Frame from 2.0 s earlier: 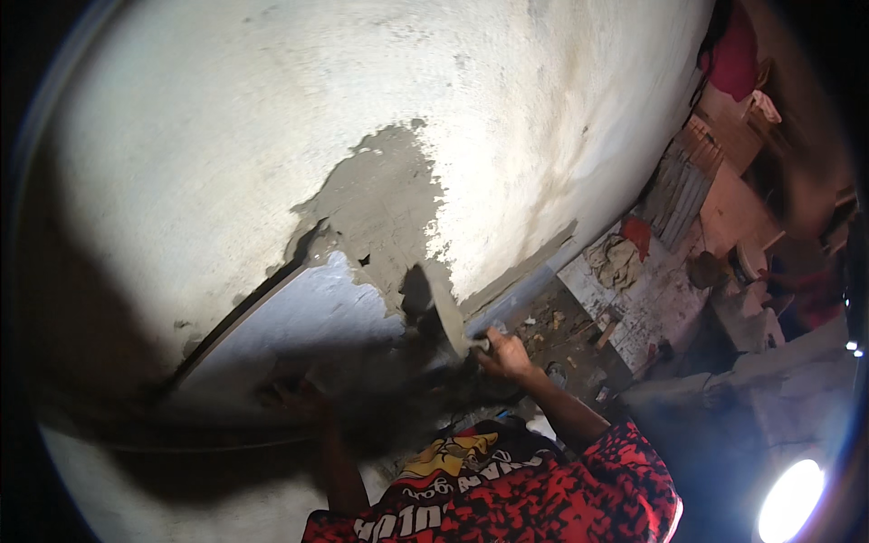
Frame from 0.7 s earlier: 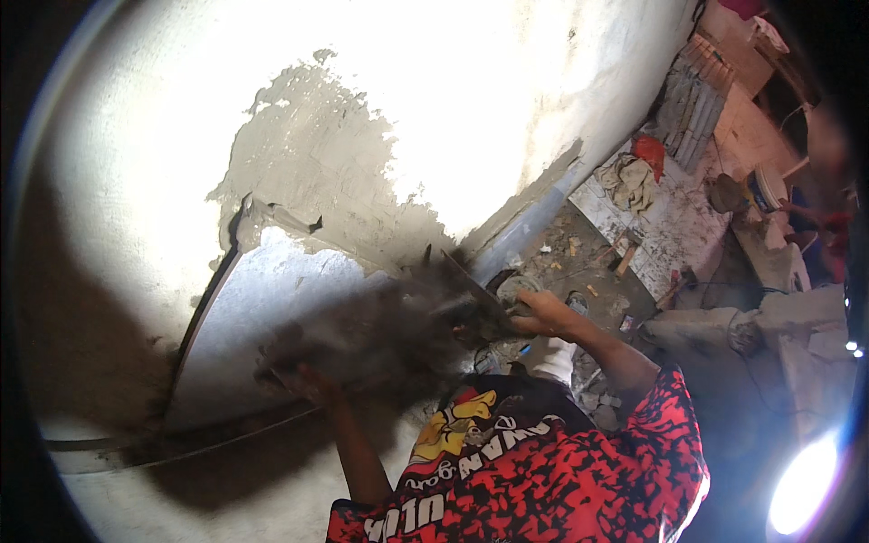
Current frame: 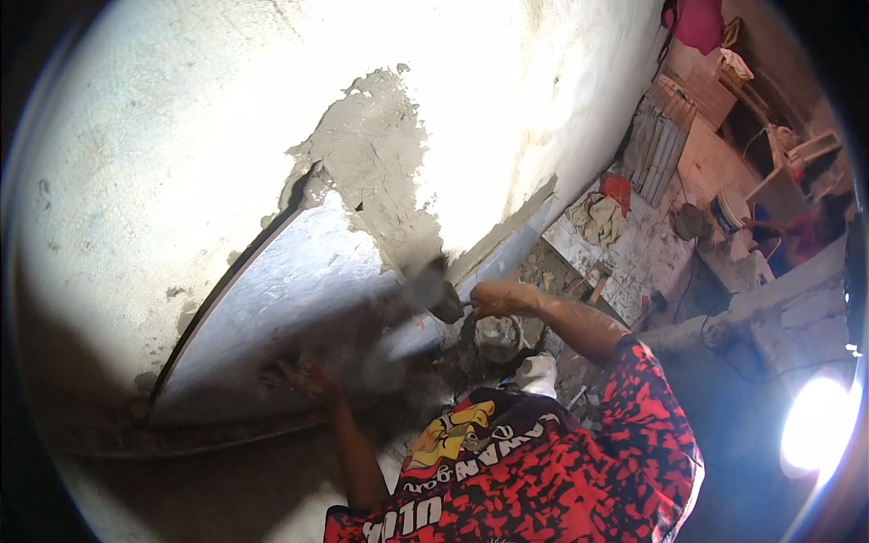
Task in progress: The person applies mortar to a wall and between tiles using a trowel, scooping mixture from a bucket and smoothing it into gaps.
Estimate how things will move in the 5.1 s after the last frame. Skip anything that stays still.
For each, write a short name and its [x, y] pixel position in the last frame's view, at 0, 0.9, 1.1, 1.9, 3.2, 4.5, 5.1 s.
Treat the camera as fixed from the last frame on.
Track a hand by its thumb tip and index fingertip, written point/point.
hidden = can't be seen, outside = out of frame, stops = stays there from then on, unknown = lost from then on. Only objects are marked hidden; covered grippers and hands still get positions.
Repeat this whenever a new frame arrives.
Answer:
steel trowel with wooden handle: [441, 297] [450, 154] [415, 145] [343, 172] [332, 135] [168, 231] [208, 241]
left hand: [308, 361]/[273, 361] [315, 359]/[288, 354] [319, 355]/[294, 349] [325, 354]/[298, 348] [323, 355]/[300, 347] [318, 384]/[292, 372] [333, 372]/[305, 360]
right hand: [480, 315]/[488, 310] [521, 196]/[508, 193] [501, 199]/[480, 184] [466, 154]/[444, 136] [434, 98]/[418, 75] [204, 194]/[185, 180] [240, 170]/[229, 163]

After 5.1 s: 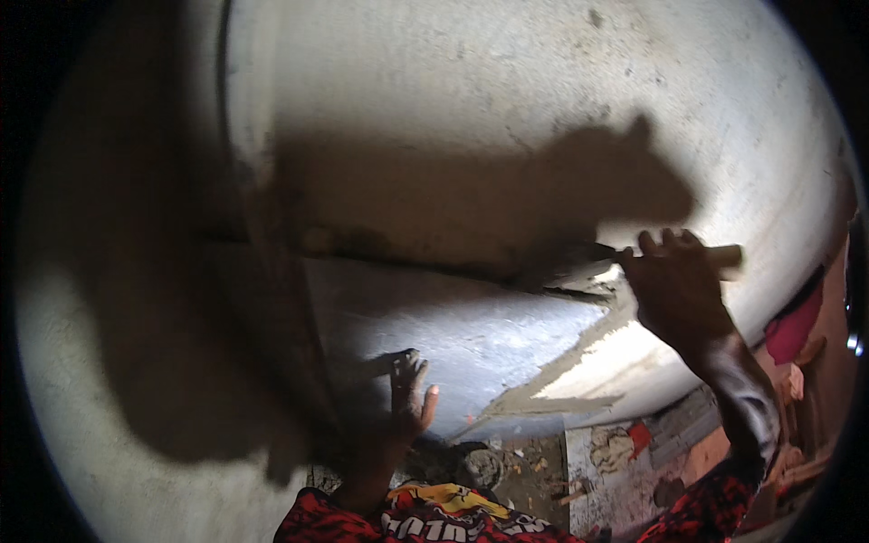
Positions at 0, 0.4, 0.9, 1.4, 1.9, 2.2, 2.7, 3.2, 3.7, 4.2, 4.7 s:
steel trowel with wooden handle: [570, 263] [570, 221] [515, 461] [488, 510] [471, 470] [465, 481] [481, 476] [476, 476] [474, 485] [464, 490] [460, 485]
left hand: [437, 390]/[427, 364] [397, 404]/[381, 381] [368, 505]/[356, 497] [407, 507]/[398, 500] [447, 469]/[441, 466] [391, 501]/[388, 501] [398, 480]/[391, 483] [450, 452]/[445, 454] [456, 454]/[450, 459] stops
right hand: [647, 276]/[641, 266] [642, 265]/[642, 248] [517, 499]/[523, 489] [478, 532]/[488, 530] [468, 481]/[473, 483] [460, 505]/[467, 495] [490, 500]/[490, 492] [486, 501]/[485, 489] [474, 502]/[480, 493] [463, 509]/[470, 501] [453, 505]/[460, 499]

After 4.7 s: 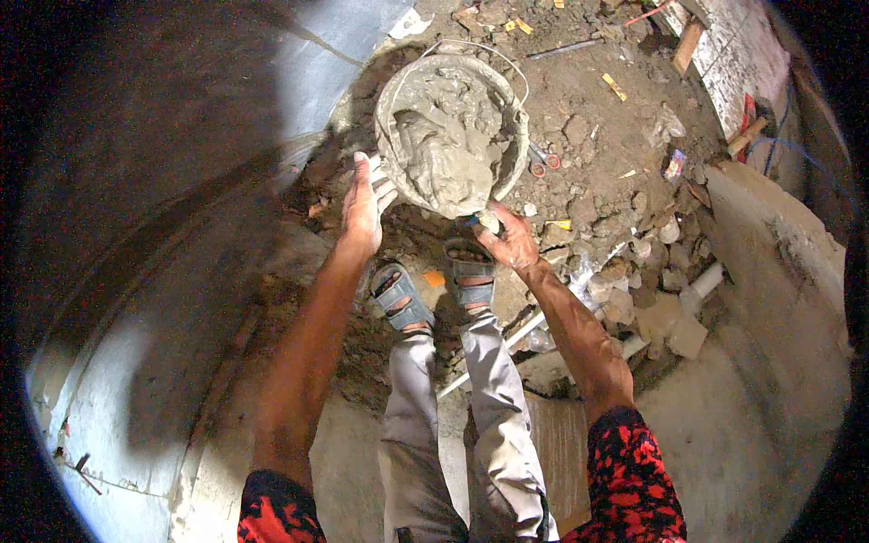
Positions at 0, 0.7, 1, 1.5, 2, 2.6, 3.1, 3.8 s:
steel trowel with wooden handle: [449, 172] [511, 351] hidden hidden hidden hidden hidden hidden
mortar bucket with wire handle: [451, 133] [426, 149] stops
left hand: [356, 155]/[379, 160] [355, 374]/[350, 358] [271, 472]/[280, 447] [253, 523]/[246, 497] outside/[225, 523] unknown
right hand: [478, 233]/[480, 201] [578, 424]/[594, 379] unknown

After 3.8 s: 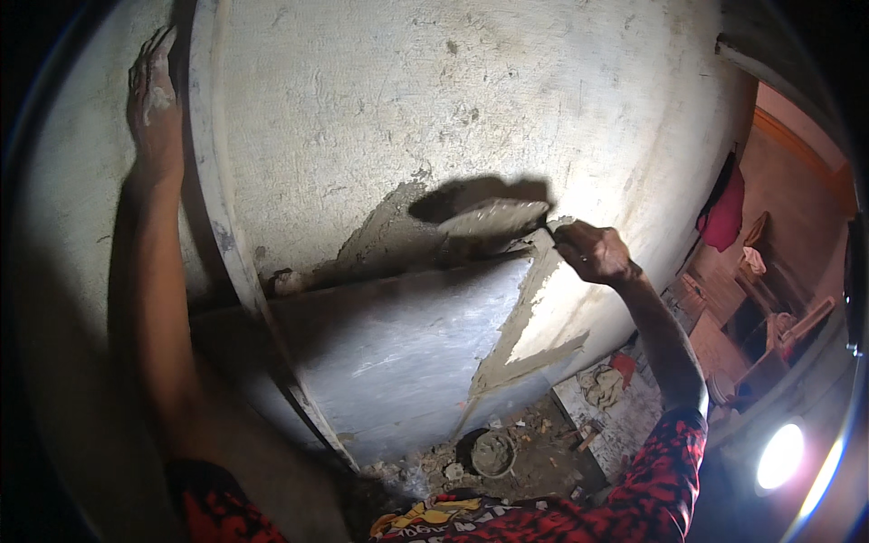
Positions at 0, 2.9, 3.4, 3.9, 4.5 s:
steel trowel with wooden handle: [498, 219] [495, 246] [520, 201] [509, 228] [425, 220]
right hand: [562, 243]/[564, 237] [554, 262]/[555, 245] [581, 215]/[583, 205] [568, 231]/[563, 211] [489, 223]/[484, 203]

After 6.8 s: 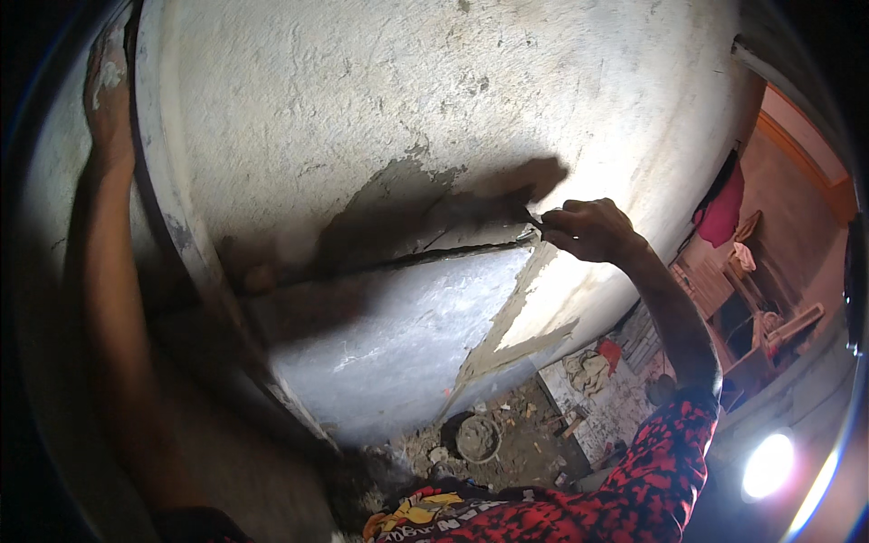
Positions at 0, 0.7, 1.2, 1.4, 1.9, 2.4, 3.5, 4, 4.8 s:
steel trowel with wooden handle: [489, 210] [414, 218] [392, 191] [404, 189] [495, 319] [405, 255] [539, 473] [477, 439] [488, 444]
right hand: [553, 234]/[553, 221] [461, 245]/[459, 224] [455, 219]/[456, 198] [504, 221]/[503, 197] [521, 366]/[537, 353] [461, 281]/[474, 260] [540, 473]/[548, 472] [478, 450]/[484, 448] [497, 463]/[497, 457]

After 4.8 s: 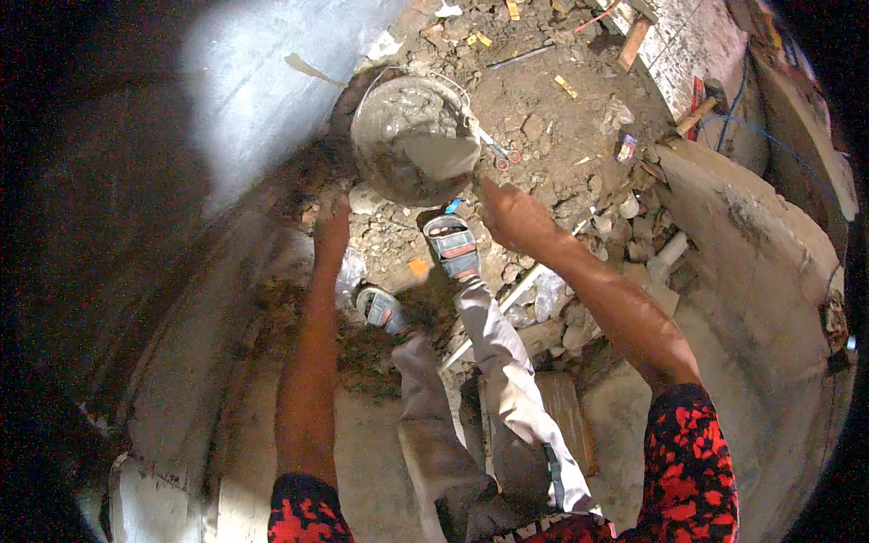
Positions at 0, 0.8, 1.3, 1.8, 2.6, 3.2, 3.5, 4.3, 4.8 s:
steel trowel with wooden handle: [440, 156] [434, 182] [419, 163] [432, 179] [450, 170] [472, 144] [458, 154] [429, 183] [437, 188]
mortar bucket with wire handle: [414, 138] [415, 141] [433, 145] [435, 149] [434, 149] [435, 149] [431, 149] [431, 146] [411, 142]
left hand: [341, 199]/[336, 193] [358, 135]/[344, 128] [374, 148]/[358, 139] [379, 154]/[363, 148] [383, 153]/[367, 144] [382, 152]/[365, 148] [380, 154]/[363, 146] [376, 149]/[360, 149] [341, 147]/[330, 149]
right hand: [486, 209]/[481, 185] [478, 218]/[478, 192] [438, 187]/[449, 172] [458, 210]/[461, 190] [508, 223]/[508, 194] [532, 178]/[525, 156] [499, 183]/[487, 163] [471, 218]/[468, 194] [465, 222]/[461, 197]

